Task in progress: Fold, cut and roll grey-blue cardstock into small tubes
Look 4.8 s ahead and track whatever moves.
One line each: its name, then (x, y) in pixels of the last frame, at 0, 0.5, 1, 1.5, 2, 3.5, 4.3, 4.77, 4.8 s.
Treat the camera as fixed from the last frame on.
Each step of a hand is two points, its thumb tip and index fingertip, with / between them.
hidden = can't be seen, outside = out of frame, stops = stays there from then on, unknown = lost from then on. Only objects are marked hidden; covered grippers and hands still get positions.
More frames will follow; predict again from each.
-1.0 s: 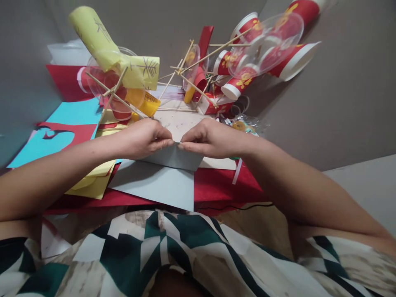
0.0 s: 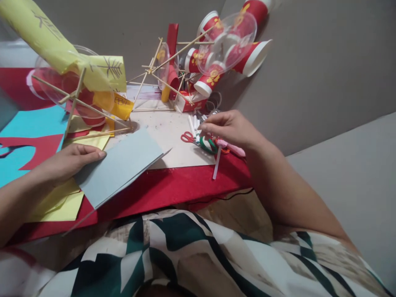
grey-blue cardstock sheet: (119, 169) (128, 174) (128, 175) (128, 175) (128, 175) (128, 175) (128, 175) (131, 186) (133, 180)
large scissors with green and orange handles: (207, 144) (205, 136) (206, 137) (211, 125) (220, 116) (186, 180) (175, 183) (199, 176) (208, 173)
left hand: (113, 156)/(107, 163) (116, 159)/(113, 156) (111, 158)/(111, 154) (117, 155)/(118, 151) (133, 157)/(135, 154) (160, 129)/(152, 137) (152, 141)/(152, 155) (158, 151)/(158, 162) (154, 147)/(153, 159)
right hand: (197, 127)/(199, 133) (208, 140)/(207, 136) (212, 140)/(206, 131) (210, 130)/(206, 120) (225, 118)/(224, 106) (193, 227)/(173, 218) (170, 218)/(158, 210) (188, 216)/(171, 201) (195, 214)/(177, 198)

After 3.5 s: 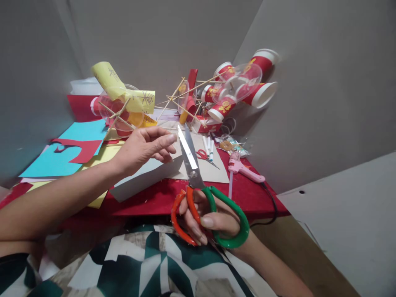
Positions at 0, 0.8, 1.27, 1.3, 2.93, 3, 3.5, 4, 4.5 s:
grey-blue cardstock sheet: (147, 176) (147, 176) (148, 186) (150, 182) (153, 163) (155, 161) (187, 158) (176, 154) (176, 165)
large scissors with green and orange handles: (197, 183) (187, 187) (209, 180) (216, 177) (242, 171) (237, 172) (274, 157) (190, 188) (165, 210)
left hand: (181, 137)/(174, 144) (173, 147)/(172, 156) (176, 156)/(176, 163) (173, 152)/(173, 160) (119, 133)/(123, 136) (126, 135)/(130, 137) (145, 135)/(146, 140) (142, 140)/(149, 153) (162, 153)/(160, 159)
right hand: (200, 219)/(183, 213) (180, 213)/(170, 208) (197, 208)/(183, 197) (202, 207)/(188, 195) (219, 196)/(211, 182) (209, 194)/(208, 180) (225, 163)/(235, 159) (188, 188)/(189, 179) (173, 208)/(172, 203)

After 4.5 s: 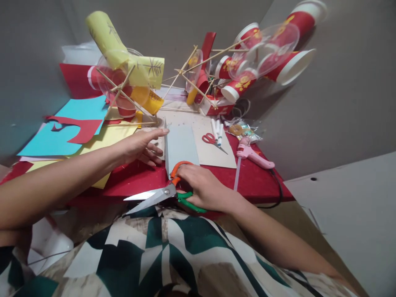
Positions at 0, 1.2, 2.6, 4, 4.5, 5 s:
grey-blue cardstock sheet: (181, 148) (183, 130) (187, 163) (195, 140) (106, 113) (111, 125)
large scissors with green and orange handles: (170, 192) (263, 199) (269, 171) (255, 124) (208, 187) (192, 183)
left hand: (169, 133)/(165, 140) (171, 148)/(172, 138) (190, 151)/(186, 140) (185, 162)/(177, 171) (117, 142)/(120, 142) (115, 144)/(120, 136)
right hand: (178, 190)/(178, 185) (260, 220)/(237, 192) (252, 176)/(233, 171) (210, 132)/(219, 126) (214, 207)/(195, 197) (207, 193)/(186, 210)

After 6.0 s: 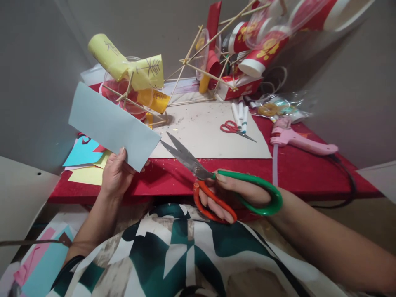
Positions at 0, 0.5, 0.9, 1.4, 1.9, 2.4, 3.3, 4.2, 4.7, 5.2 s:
grey-blue cardstock sheet: (114, 126) (115, 132) (125, 140) (119, 137) (115, 136) (111, 136) (108, 134) (120, 135) (129, 140) (122, 141)
large scissors with green and orange handles: (202, 173) (200, 177) (197, 176) (193, 180) (192, 181) (191, 184) (189, 187) (193, 187) (196, 183) (197, 184)
left hand: (127, 147)/(131, 148) (135, 158)/(137, 156) (137, 161)/(137, 159) (147, 167)/(144, 157) (144, 169)/(141, 165) (142, 170)/(141, 167) (111, 152)/(118, 149) (125, 148)/(128, 144) (136, 156)/(132, 174) (129, 160)/(131, 161)
right hand: (212, 175)/(204, 205) (206, 175)/(205, 210) (203, 176)/(199, 208) (199, 180)/(196, 210) (197, 180)/(198, 213) (200, 186)/(196, 215) (198, 191)/(197, 218) (211, 188)/(189, 214) (209, 190)/(195, 212) (214, 189)/(200, 216)

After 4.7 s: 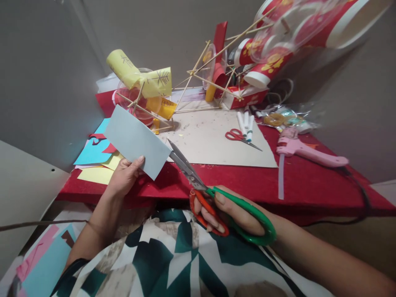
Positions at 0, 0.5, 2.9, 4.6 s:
grey-blue cardstock sheet: (137, 142) (131, 142) (152, 153) (144, 143)
large scissors with green and orange handles: (199, 186) (201, 186) (195, 157) hidden
left hand: (144, 157)/(138, 174) (137, 160)/(138, 161) (138, 157)/(140, 150) (133, 152)/(138, 149)
right hand: (212, 192)/(198, 214) (217, 191)/(202, 219) (161, 159)/(167, 153) unknown

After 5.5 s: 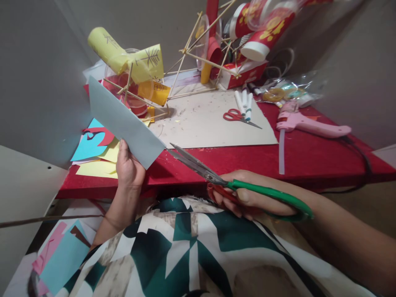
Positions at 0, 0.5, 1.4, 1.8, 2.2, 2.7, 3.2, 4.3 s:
grey-blue cardstock sheet: (124, 124) (124, 126) (127, 130) (126, 126) (121, 126) (109, 127) (110, 127) (120, 137)
large scissors with green and orange handles: (217, 180) (215, 179) (209, 179) (210, 176) (198, 173) (182, 168) (182, 169) (185, 167)
left hand: (121, 138)/(127, 129) (121, 140)/(128, 132) (122, 143)/(130, 135) (123, 142)/(128, 134) (119, 140)/(126, 137) (113, 143)/(119, 143) (113, 144)/(120, 142) (121, 152)/(127, 147)
right hand: (235, 194)/(223, 205) (230, 191)/(222, 203) (220, 188)/(216, 201) (223, 182)/(216, 202) (207, 179)/(204, 199) (189, 168)/(190, 201) (190, 174)/(196, 200) (199, 165)/(193, 201)

